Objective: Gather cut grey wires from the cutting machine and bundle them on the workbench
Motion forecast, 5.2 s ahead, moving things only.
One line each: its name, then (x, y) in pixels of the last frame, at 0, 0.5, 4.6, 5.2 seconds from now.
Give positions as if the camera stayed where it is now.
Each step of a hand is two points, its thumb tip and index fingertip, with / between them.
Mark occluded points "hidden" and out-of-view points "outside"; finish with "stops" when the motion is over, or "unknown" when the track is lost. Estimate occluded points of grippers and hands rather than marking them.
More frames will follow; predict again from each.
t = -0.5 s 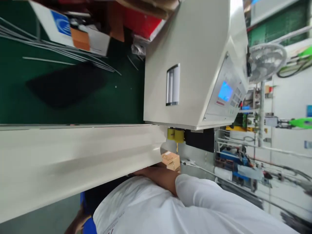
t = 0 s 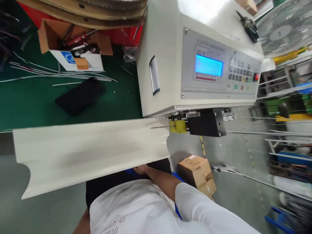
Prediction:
small bunch of cut grey wires: hidden hidden (129, 179) (137, 198)
cut grey wire: hidden hidden (119, 139) (112, 153)

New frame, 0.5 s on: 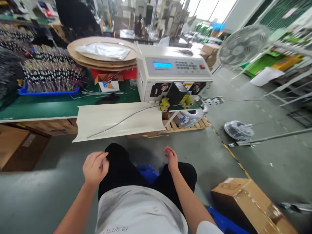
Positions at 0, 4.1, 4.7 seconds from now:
cut grey wire: hidden (128, 119) (123, 129)
left hand: (106, 156)/(107, 151) (66, 171)/(56, 166) (134, 130)/(131, 126)
right hand: (169, 148)/(166, 145) (173, 152)/(173, 149) (169, 147)/(165, 141)

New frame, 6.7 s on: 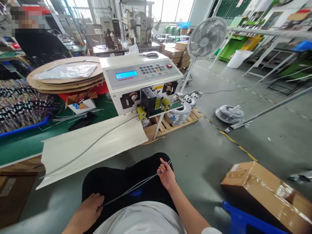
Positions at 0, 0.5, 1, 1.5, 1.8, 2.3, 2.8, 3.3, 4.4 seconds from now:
small bunch of cut grey wires: (136, 187) (131, 190) (135, 189) (128, 193) (130, 191) (130, 192) stops
cut grey wire: (85, 151) (87, 151) (105, 183) (91, 192) hidden hidden hidden hidden hidden
cut grey wire: hidden hidden hidden (118, 127) (118, 127) (118, 127) (85, 148) (90, 156) hidden
left hand: (99, 207)/(102, 209) (105, 152)/(100, 139) (115, 184)/(116, 179) (132, 194)/(133, 197) (133, 194)/(133, 196) (113, 202)/(117, 196) (105, 152)/(99, 140) (97, 159)/(95, 148) (118, 209)/(120, 206)
right hand: (165, 162)/(163, 160) (165, 162)/(161, 164) (161, 165)/(153, 162) (160, 165)/(156, 161) (158, 165)/(154, 165) (159, 163)/(155, 161) (159, 163)/(154, 161) (157, 164)/(152, 161) (159, 167)/(154, 165)

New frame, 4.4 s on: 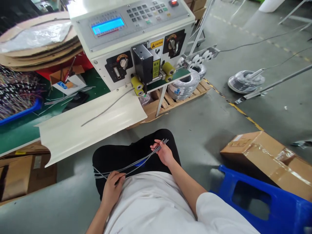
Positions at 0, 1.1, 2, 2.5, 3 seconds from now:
cut grey wire: (107, 109) (107, 109) (91, 139) (94, 176) hidden
left hand: (124, 178)/(126, 175) (143, 161)/(144, 155) (93, 144)/(90, 138) (128, 173)/(129, 171) (124, 179)/(125, 172)

